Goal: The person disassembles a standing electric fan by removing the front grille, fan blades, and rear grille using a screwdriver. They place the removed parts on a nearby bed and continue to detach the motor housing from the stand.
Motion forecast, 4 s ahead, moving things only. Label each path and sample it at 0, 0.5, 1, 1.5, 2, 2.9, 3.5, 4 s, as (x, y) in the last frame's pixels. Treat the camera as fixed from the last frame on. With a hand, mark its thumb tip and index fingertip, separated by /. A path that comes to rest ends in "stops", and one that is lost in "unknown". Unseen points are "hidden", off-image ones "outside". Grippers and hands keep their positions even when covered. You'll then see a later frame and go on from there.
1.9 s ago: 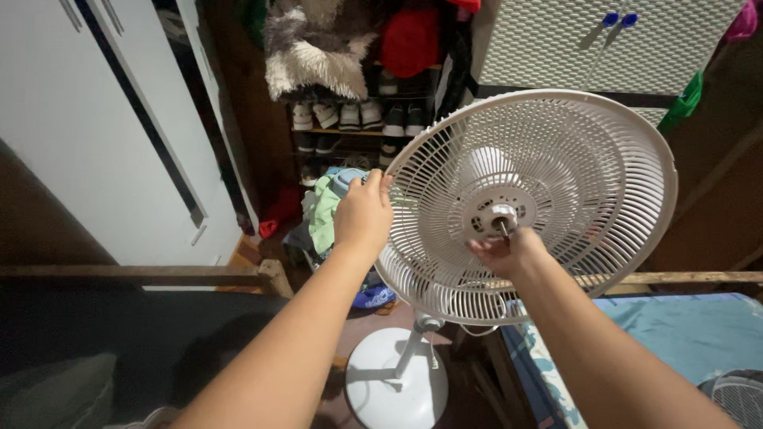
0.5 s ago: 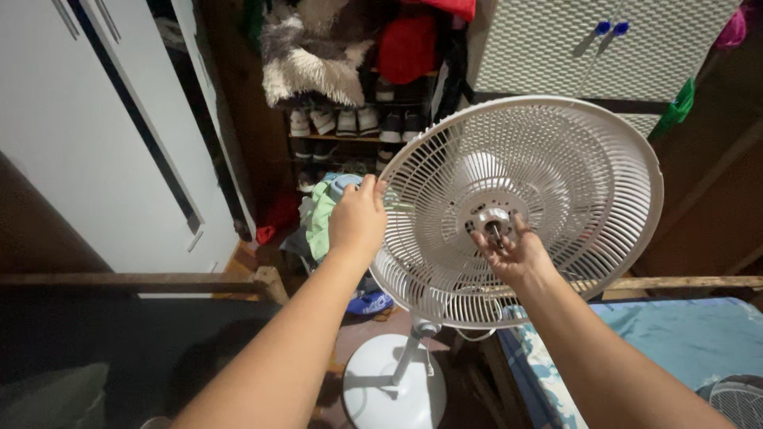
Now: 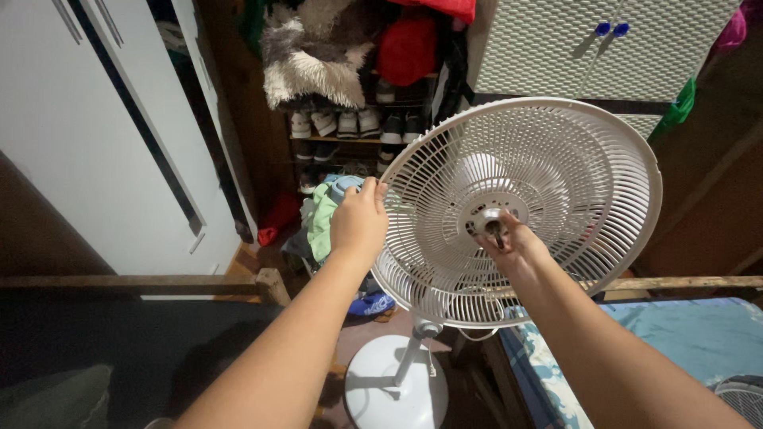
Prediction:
left hand: (383, 185)/(375, 190) (381, 185)/(375, 187) (382, 186)/(375, 186) (381, 187)/(374, 185) (378, 187)/(372, 190) (369, 193)/(365, 199) (370, 205)/(361, 211) (410, 238)/(391, 204)
right hand: (504, 213)/(499, 222) (506, 215)/(497, 223) (511, 218)/(503, 225) (510, 226)/(496, 235) (489, 226)/(504, 236) (491, 210)/(500, 223) (476, 218)/(507, 226) (500, 220)/(508, 230)

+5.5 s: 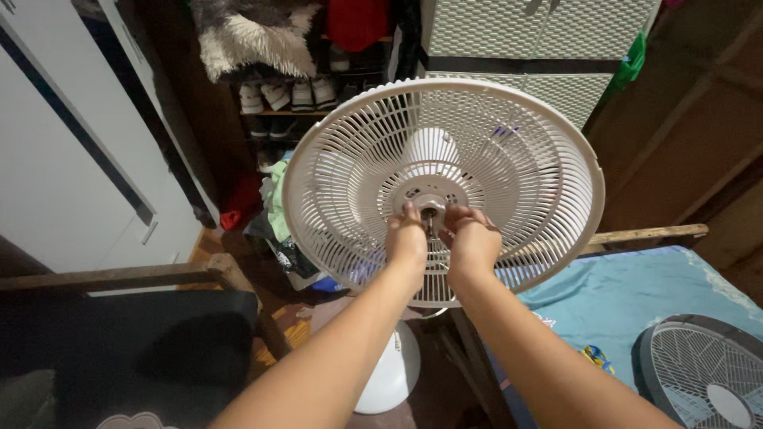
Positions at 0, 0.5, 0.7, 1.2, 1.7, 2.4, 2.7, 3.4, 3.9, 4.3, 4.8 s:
white plastic lock nut: (429, 211) (421, 209) (425, 209) (421, 210) (419, 215) (425, 236) (451, 281) outside outside stops
left hand: (408, 201)/(418, 214) (399, 206)/(415, 228) (395, 192)/(399, 191) (394, 205)/(415, 230) (385, 199)/(393, 195) (409, 233)/(376, 223) (448, 287)/(411, 254) (669, 423)/(651, 423) outside outside (615, 392)/(616, 392)
right hand: (462, 222)/(455, 211) (456, 219)/(451, 207) (452, 220)/(446, 211) (453, 221)/(445, 207) (443, 221)/(440, 205) (438, 240)/(439, 221) (468, 298)/(459, 271) outside outside outside outside

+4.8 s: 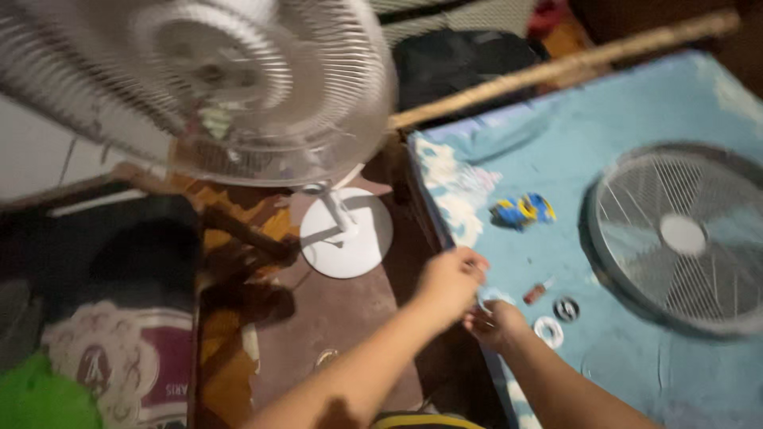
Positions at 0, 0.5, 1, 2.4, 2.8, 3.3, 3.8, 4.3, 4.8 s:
white rear fan grille: (209, 66) (209, 66) (351, 12) (460, 88) (593, 224) (699, 364) (757, 307) outside (756, 252)
left hand: (479, 270)/(484, 269) (153, 146)/(94, 151) (75, 98)/(83, 87) (116, 184)/(115, 167) (387, 231)/(369, 200) (517, 269)/(509, 248) (607, 184)/(609, 184) (635, 319)/(625, 327) (635, 319)/(620, 328)
right hand: (487, 301)/(478, 304) (396, 144)/(435, 142) (414, 120)/(415, 120) (557, 244)/(550, 237) outside outside outside outside (719, 314)/(709, 299)

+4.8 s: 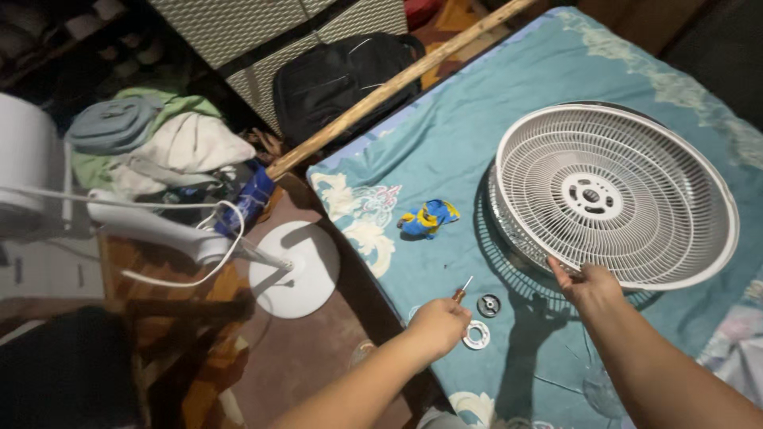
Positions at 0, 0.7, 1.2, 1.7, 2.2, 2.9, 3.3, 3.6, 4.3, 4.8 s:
white rear fan grille: (602, 197) (560, 185) stops
white fan motor head on stand: (26, 167) (26, 167) (26, 167) outside outside (5, 101) (14, 92) (9, 88) (34, 102) (34, 102)
left hand: (470, 313)/(465, 324) (401, 302)/(406, 306) outside outside outside outside outside/(13, 147) outside/(9, 148) (126, 211)/(139, 216) (366, 296)/(369, 303)
right hand: (589, 266)/(581, 253) (547, 254)/(528, 255) (187, 237)/(195, 235) outside outside outside outside outside (25, 129)/(48, 102) (400, 298)/(397, 297)

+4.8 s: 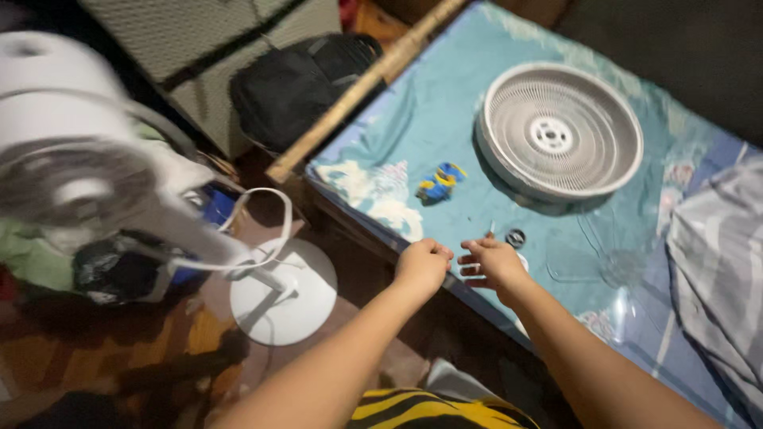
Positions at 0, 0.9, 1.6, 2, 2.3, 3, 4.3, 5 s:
small red-handled screwdriver: (490, 232) (477, 214) (154, 105) (90, 117) (67, 103) (75, 89) (12, 62) outside
white fan motor head on stand: (66, 137) (66, 137) (54, 81) (12, 97) (10, 105) (14, 98) outside outside
left hand: (446, 252)/(446, 258) (396, 245)/(400, 248) outside/(6, 150) outside outside/(7, 177) outside outside outside
right hand: (471, 245)/(461, 249) (470, 219)/(472, 226) (110, 104)/(145, 123) (10, 101)/(82, 128) outside/(47, 119) (15, 80)/(64, 114) outside/(6, 86) outside

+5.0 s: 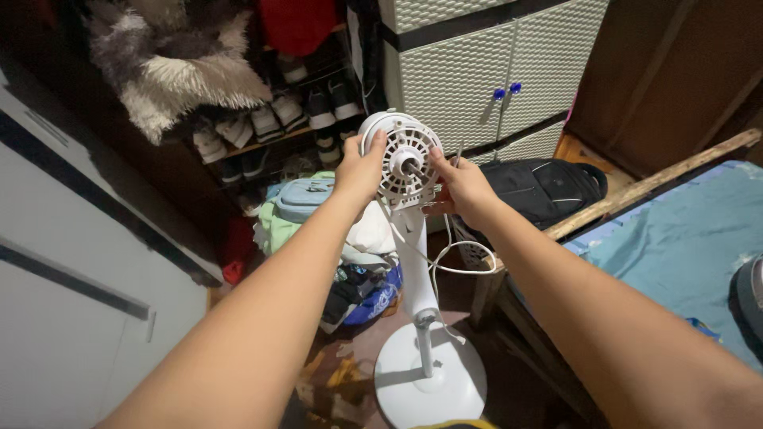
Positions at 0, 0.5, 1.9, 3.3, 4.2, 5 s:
small red-handled screwdriver: (455, 164) (450, 156) (471, 175) (442, 168) (440, 180) (446, 176)
white fan motor head on stand: (401, 157) (398, 153) (420, 175) (414, 177) (421, 179) (423, 182)
left hand: (381, 134)/(365, 140) (377, 127)/(370, 142) (401, 161)/(392, 138) (421, 174)/(420, 149) (421, 174)/(409, 151) (425, 179)/(413, 157)
right hand: (433, 149)/(428, 170) (426, 141)/(424, 166) (471, 176)/(470, 193) (438, 183)/(449, 164) (434, 190)/(457, 195) (448, 185)/(456, 173)

